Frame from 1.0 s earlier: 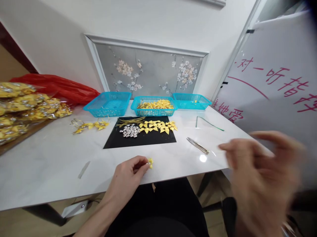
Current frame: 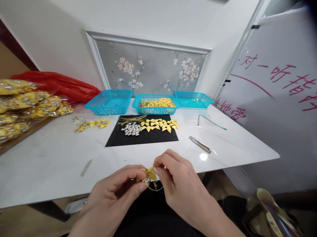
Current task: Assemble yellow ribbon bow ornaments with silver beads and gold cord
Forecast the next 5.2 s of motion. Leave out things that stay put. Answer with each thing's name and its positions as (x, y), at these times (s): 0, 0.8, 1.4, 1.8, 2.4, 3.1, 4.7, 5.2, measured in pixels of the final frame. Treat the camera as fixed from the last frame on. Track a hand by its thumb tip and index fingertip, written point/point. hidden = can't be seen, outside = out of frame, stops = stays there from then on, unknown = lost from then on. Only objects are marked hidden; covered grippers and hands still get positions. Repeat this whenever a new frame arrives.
yellow ribbon bow with silver bell: (151, 174) (149, 179) (150, 181) (150, 181) (151, 182) (151, 185) (151, 195) (147, 195)
sewing needle with yellow thread: (155, 186) (154, 188) (152, 204) (154, 210) (155, 208) (156, 210) (150, 220) (148, 219)
left hand: (147, 179)/(149, 182) (141, 192)/(140, 191) (140, 194)/(141, 192) (140, 191)/(144, 190) (142, 194)/(146, 194) (135, 196)/(148, 197) unknown
right hand: (160, 166)/(154, 175) (166, 186)/(157, 195) (169, 182)/(154, 192) (169, 181)/(156, 190) (170, 181)/(158, 192) (168, 185)/(159, 194) (161, 189)/(153, 207) (156, 194)/(144, 202)

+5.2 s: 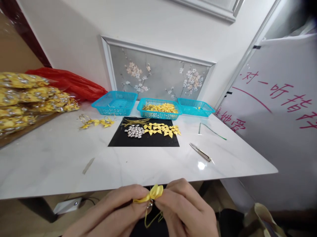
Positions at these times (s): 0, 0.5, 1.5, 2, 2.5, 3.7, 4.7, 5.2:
yellow ribbon bow with silver bell: (153, 195) (153, 196) (153, 215) (152, 204) (148, 211) (152, 207) (144, 191) (154, 176)
sewing needle with yellow thread: (153, 218) (149, 217) (144, 193) (159, 172) (213, 151) hidden hidden hidden
right hand: (160, 195)/(149, 201) (165, 190)/(163, 198) (146, 206)/(149, 196) (162, 151)/(167, 154) (219, 131)/(223, 138) (157, 191)/(154, 206) (145, 191)/(144, 197) (163, 168)/(157, 178)

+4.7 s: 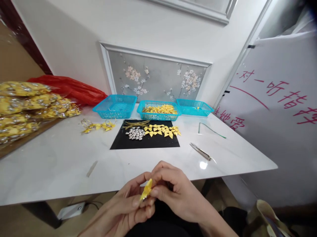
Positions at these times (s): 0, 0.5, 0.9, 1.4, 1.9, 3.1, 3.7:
yellow ribbon bow with silver bell: (147, 190) (156, 177) (155, 173) (154, 171) (151, 172) (149, 178) (152, 180)
left hand: (144, 196)/(153, 179) (158, 173)/(158, 179) (157, 170)/(156, 179) (153, 163)/(155, 163) (160, 170)/(155, 165) (162, 182)/(159, 175) (162, 179)/(162, 178)
right hand: (148, 191)/(147, 196) (164, 169)/(159, 178) (159, 173)/(162, 178) (158, 169)/(160, 176) (160, 174)/(156, 181) (160, 172)/(156, 181) (155, 167)/(153, 178)

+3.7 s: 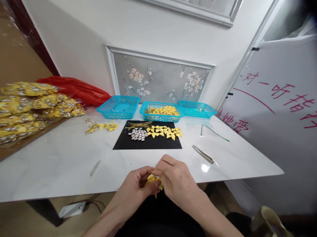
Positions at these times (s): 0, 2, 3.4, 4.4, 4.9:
yellow ribbon bow with silver bell: (154, 181) (157, 165) stops
gold cord: hidden hidden (167, 166) (166, 184) (165, 182)
left hand: (165, 180)/(164, 179) (149, 112)/(148, 108) (170, 173)/(167, 170) (170, 186)/(167, 200) (170, 183)/(167, 196)
right hand: (157, 168)/(156, 179) (188, 143)/(184, 146) (171, 155)/(164, 163) (174, 175)/(161, 164) (173, 175)/(164, 164)

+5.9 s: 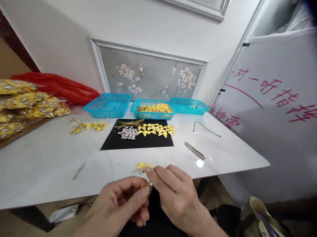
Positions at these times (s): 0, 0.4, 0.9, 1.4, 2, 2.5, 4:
yellow ribbon bow with silver bell: (143, 167) (143, 167) (143, 167) (143, 167) (143, 167) (143, 167) (143, 173)
gold cord: (150, 185) (151, 186) (153, 193) (152, 189) (152, 188) (153, 188) (138, 196)
left hand: (155, 187)/(151, 202) (152, 190)/(148, 199) (152, 189)/(150, 199) (147, 184)/(151, 185) (146, 183)/(151, 191) (152, 181)/(154, 195) (140, 176)/(144, 188)
right hand: (156, 178)/(146, 167) (158, 178)/(143, 174) (157, 177)/(147, 190) (158, 179)/(150, 190) (158, 179)/(148, 187) (158, 176)/(150, 187) (151, 173)/(142, 176)

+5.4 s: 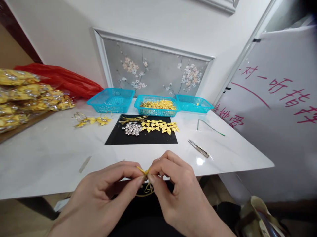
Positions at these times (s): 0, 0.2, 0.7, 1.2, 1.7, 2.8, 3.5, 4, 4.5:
yellow ribbon bow with silver bell: (145, 172) (144, 172) (146, 169) (145, 168) (145, 165) (144, 168) (146, 169) (145, 171) (145, 173)
gold cord: (145, 195) (143, 196) (141, 195) (140, 192) (138, 190) (142, 183) (143, 184) (143, 185) (142, 188)
sewing needle with yellow thread: hidden hidden (155, 165) (152, 173) (146, 196) (146, 192) (149, 194) stops
left hand: (138, 180)/(139, 183) (137, 179)/(138, 181) (140, 173)/(141, 180) (138, 172)/(141, 177) (143, 168)/(144, 173) (144, 168)/(138, 183) (144, 169)/(140, 182) (145, 173)/(144, 178) (143, 175)/(138, 186)
right hand: (156, 175)/(151, 188) (155, 175)/(150, 187) (162, 164)/(153, 170) (156, 170)/(154, 180) (159, 193)/(135, 177) (157, 176)/(147, 186) (159, 177)/(150, 185) (163, 174)/(150, 183) (159, 173)/(150, 184)

